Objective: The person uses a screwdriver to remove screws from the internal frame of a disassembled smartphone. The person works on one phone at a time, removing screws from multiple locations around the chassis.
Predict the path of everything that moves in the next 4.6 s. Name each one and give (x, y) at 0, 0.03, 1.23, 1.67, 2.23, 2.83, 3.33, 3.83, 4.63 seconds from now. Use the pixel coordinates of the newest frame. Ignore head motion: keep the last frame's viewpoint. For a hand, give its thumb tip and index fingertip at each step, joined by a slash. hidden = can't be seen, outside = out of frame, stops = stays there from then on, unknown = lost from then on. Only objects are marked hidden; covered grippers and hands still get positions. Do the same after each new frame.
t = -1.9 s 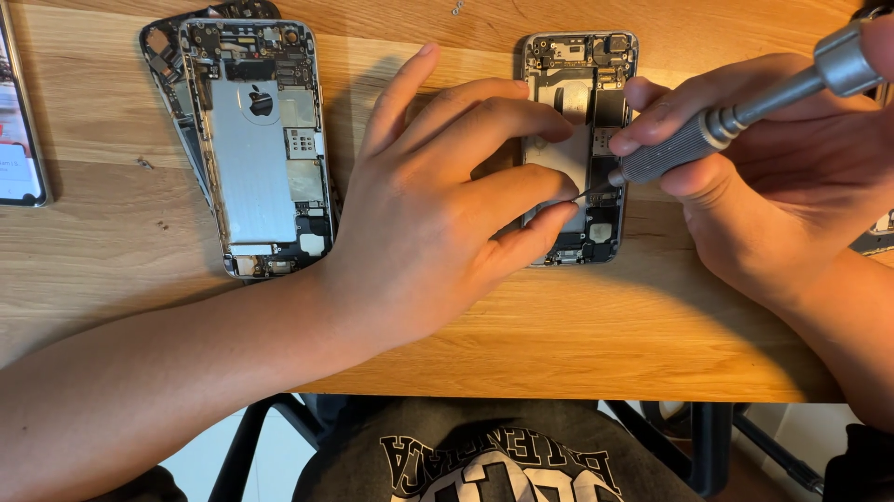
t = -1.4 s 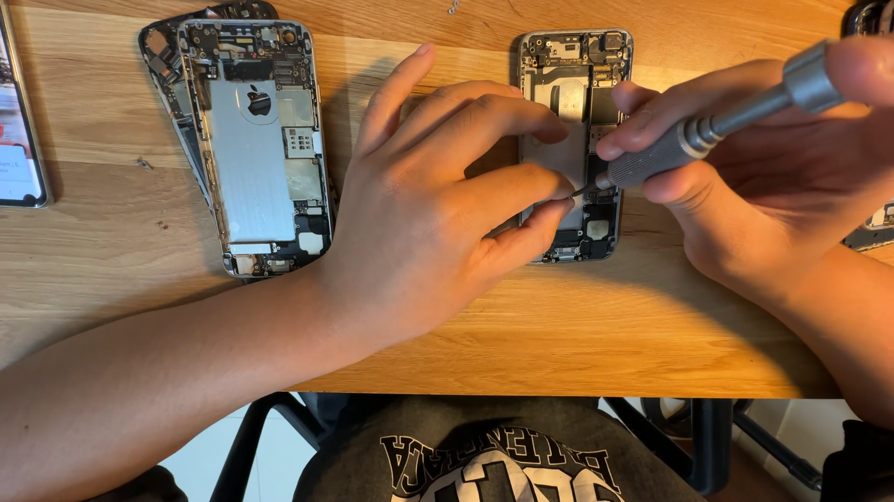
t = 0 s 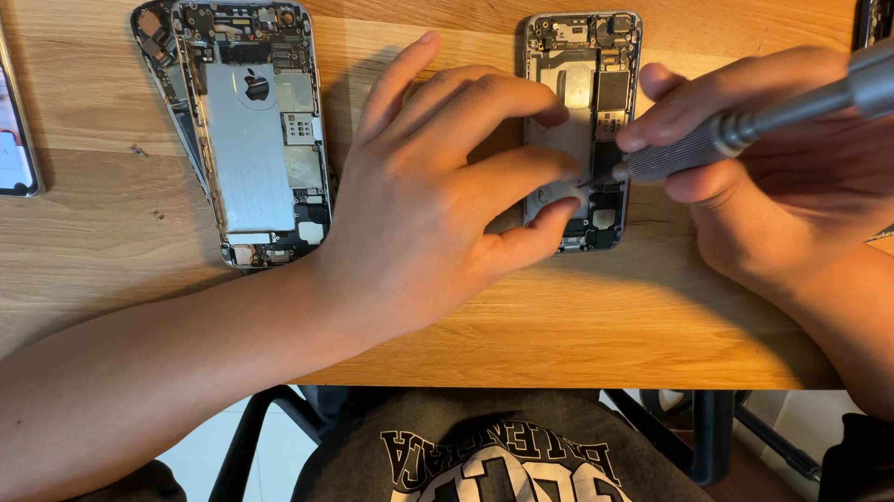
silver precision screwdriver: (733, 132) (744, 129) (706, 135) (659, 171) (641, 175) (644, 190) (634, 193) (636, 195) (755, 51)
open smartphone chassis with black-shielded logic board: (578, 132) (579, 131) (545, 101) stops
left hand: (567, 191)/(554, 185) (566, 196)/(557, 183) (532, 222)/(515, 191) (520, 191)/(515, 213) (495, 175)/(509, 209) (512, 177)/(515, 208) (510, 173)/(518, 208) (527, 173)/(515, 210) (515, 216)/(506, 199)
right hand: (694, 171)/(690, 126) (702, 173)/(693, 128) (664, 163)/(783, 80) (646, 200)/(736, 130) (633, 200)/(699, 147) (664, 211)/(615, 184) (657, 219)/(634, 156) (646, 223)/(621, 138) (713, 95)/(709, 59)

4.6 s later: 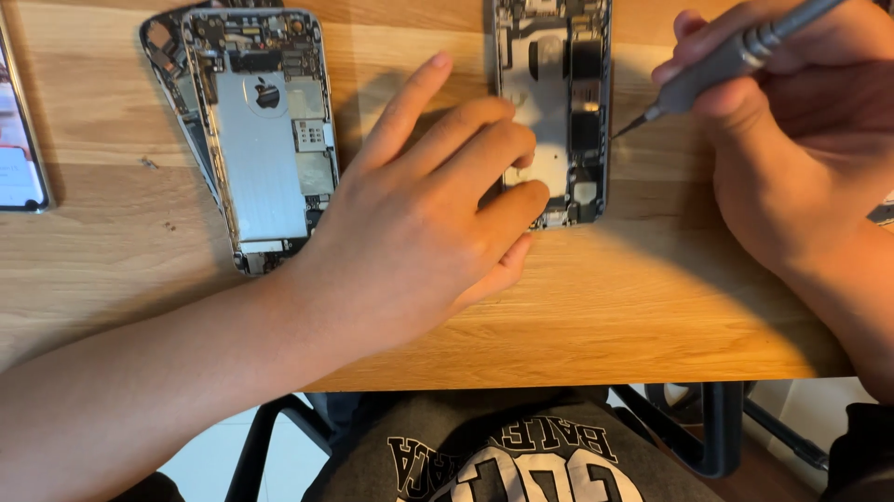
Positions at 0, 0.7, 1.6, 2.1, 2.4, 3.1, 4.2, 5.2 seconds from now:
silver precision screwdriver: (751, 46) outside (713, 97) (684, 121) (681, 131) (707, 134) (706, 116) (692, 118)
open smartphone chassis with black-shielded logic board: (552, 106) (569, 159) (554, 116) stops
left hand: (521, 215)/(513, 198) (533, 243)/(519, 253) (567, 213)/(552, 204) (564, 210)/(544, 212) (564, 208)/(547, 216) (558, 229)/(534, 210) (480, 165)/(501, 148) (480, 168)/(500, 147)
right hand: (713, 90)/(706, 56) outside (691, 156)/outside (657, 177)/(781, 18) (659, 181)/(795, 23) (672, 186)/(795, 38) (667, 158)/(811, 46) (658, 160)/(784, 51)

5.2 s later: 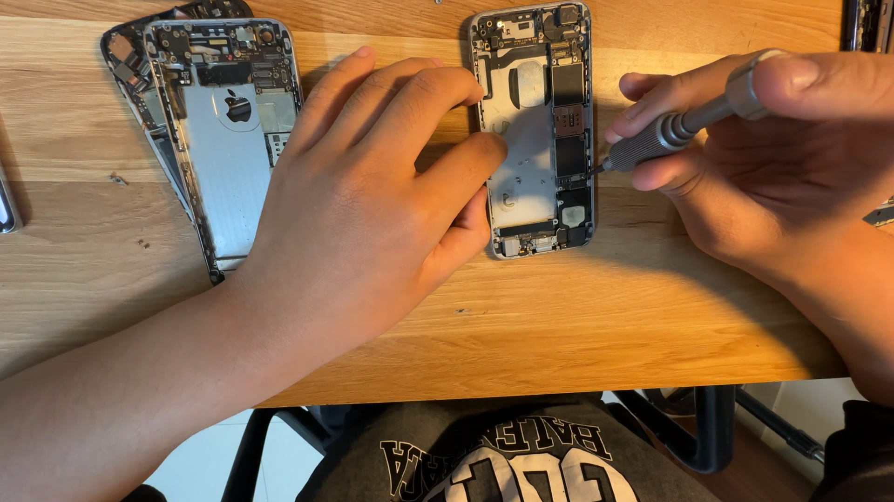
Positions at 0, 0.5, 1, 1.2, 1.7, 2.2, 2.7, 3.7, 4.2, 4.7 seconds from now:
silver precision screwdriver: (676, 130) (677, 134) (687, 124) (689, 119) (692, 127) (688, 138) (693, 112) (675, 137) (662, 204) (674, 200)
left hand: (462, 180)/(481, 158) (460, 177)/(481, 161) (468, 179)/(480, 172) (468, 177)/(481, 170) (470, 180)/(480, 172) (526, 249)/(538, 221) (515, 199)/(490, 249) (513, 202)/(486, 248) (542, 210)/(480, 247) (547, 213)/(492, 244)
right hand: (643, 170)/(767, 66) (640, 171)/(764, 81) (648, 157)/(642, 127) (646, 154)/(650, 116) (661, 169)/(668, 91) (662, 175)/(736, 46) (650, 152)/(669, 82) (653, 178)/(756, 86) (723, 271)/(635, 201) (745, 243)/(646, 172)

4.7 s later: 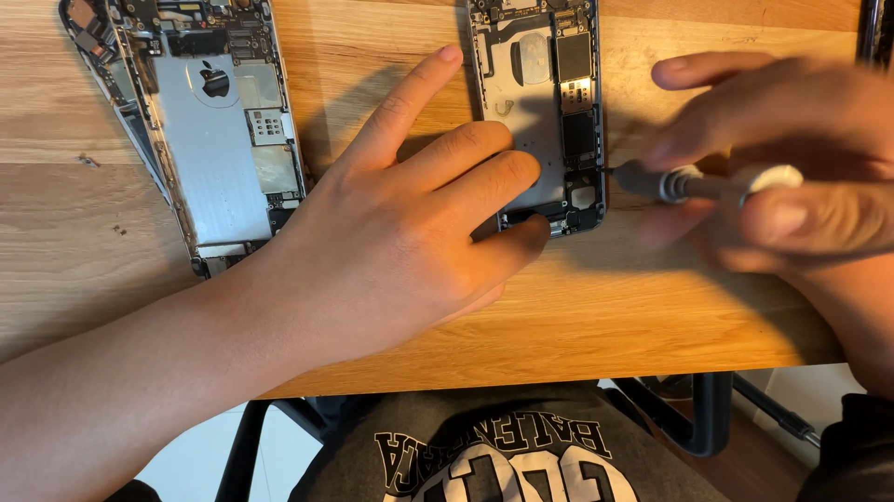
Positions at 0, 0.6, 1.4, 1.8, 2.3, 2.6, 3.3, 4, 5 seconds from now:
silver precision screwdriver: (679, 184) (677, 189) (678, 164) (649, 144) (686, 156) (673, 171) (675, 172) (679, 179) (645, 203)
open smartphone chassis with black-shielded logic board: (538, 106) (537, 107) (546, 116) (555, 120) stops
left hand: (544, 199)/(486, 232) (537, 200)/(484, 241) (466, 165)/(489, 135) (493, 166)/(498, 142) (546, 226)/(517, 216) (543, 228)/(521, 226) (546, 228)/(525, 231) (539, 261)/(523, 235) (535, 239)/(524, 233)
right hand: (755, 230)/(649, 155) (748, 241)/(678, 244) (679, 172)/(742, 162) (660, 169)/(720, 101) (645, 184)/(862, 81) (632, 193)/(837, 86) (631, 200)/(842, 92) (649, 203)/(820, 102) (651, 240)/(698, 190)

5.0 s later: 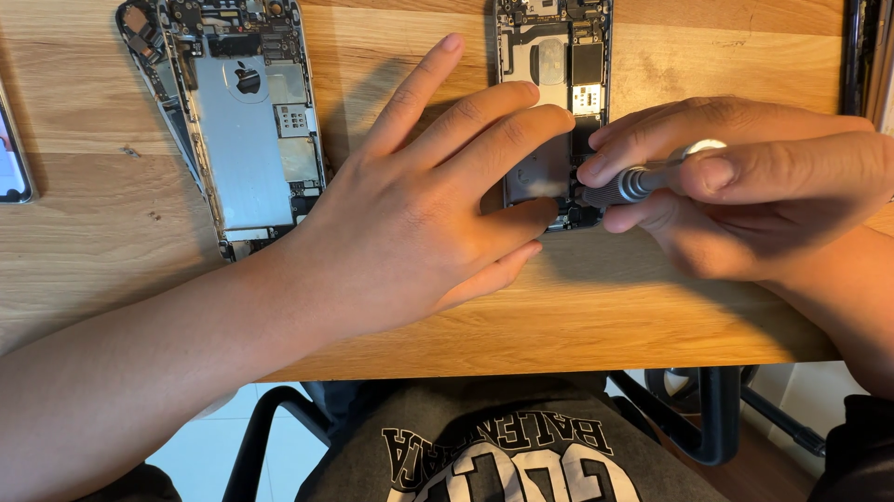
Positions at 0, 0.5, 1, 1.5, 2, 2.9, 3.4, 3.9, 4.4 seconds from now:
silver precision screwdriver: (634, 183) (632, 184) (624, 217) (630, 212) (626, 220) (632, 134) (643, 134) (663, 121) (661, 122)
left hand: (535, 222)/(525, 213) (537, 223)/(529, 215) (543, 220)/(519, 216) (557, 216)/(523, 222) (558, 212)/(516, 219) (517, 221)/(525, 196) (527, 192)/(522, 171) (540, 206)/(523, 197) (538, 199)/(520, 193)
right hand: (642, 220)/(678, 165) (634, 223)/(676, 163) (686, 263)/(614, 202) (614, 258)/(707, 236) (614, 262)/(681, 235) (649, 130)/(718, 57) (626, 165)/(734, 71) (636, 170)/(762, 19) (621, 163)/(664, 81)

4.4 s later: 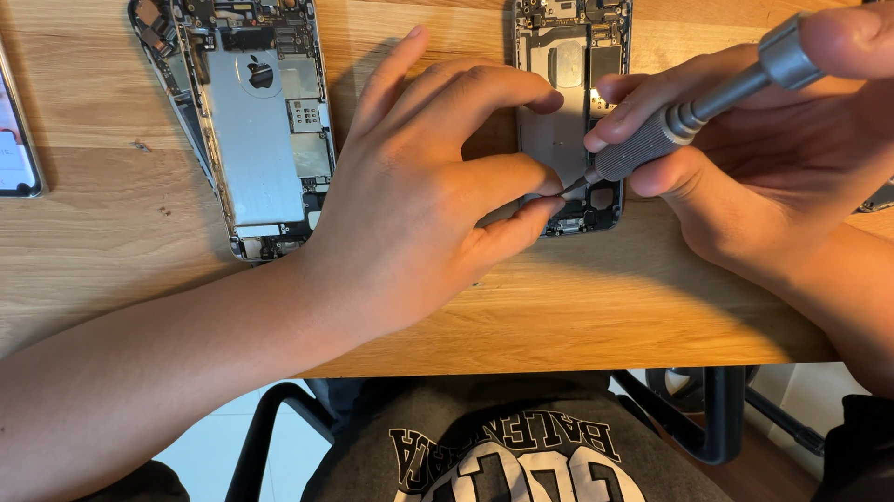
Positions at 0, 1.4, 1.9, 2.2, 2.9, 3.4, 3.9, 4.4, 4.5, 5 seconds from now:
silver precision screwdriver: (683, 120) (592, 200) (587, 203) (574, 239) (578, 227) (577, 237) (672, 105) (654, 118) (633, 134) (636, 132)
left hand: (555, 198)/(537, 192) (515, 250)/(513, 148) (512, 249)/(515, 149) (497, 255)/(493, 157) (498, 245)/(500, 163) (506, 254)/(499, 165) (512, 244)/(505, 160) (517, 248)/(525, 160) (522, 246)/(510, 163) (533, 210)/(537, 166)
right hand: (642, 161)/(687, 78) (613, 231)/(650, 193) (631, 243)/(564, 191) (621, 283)/(571, 241) (627, 259)/(552, 238) (634, 269)/(555, 231) (620, 141)/(622, 117) (665, 135)/(767, 31) (640, 166)/(734, 72) (648, 142)/(737, 36)

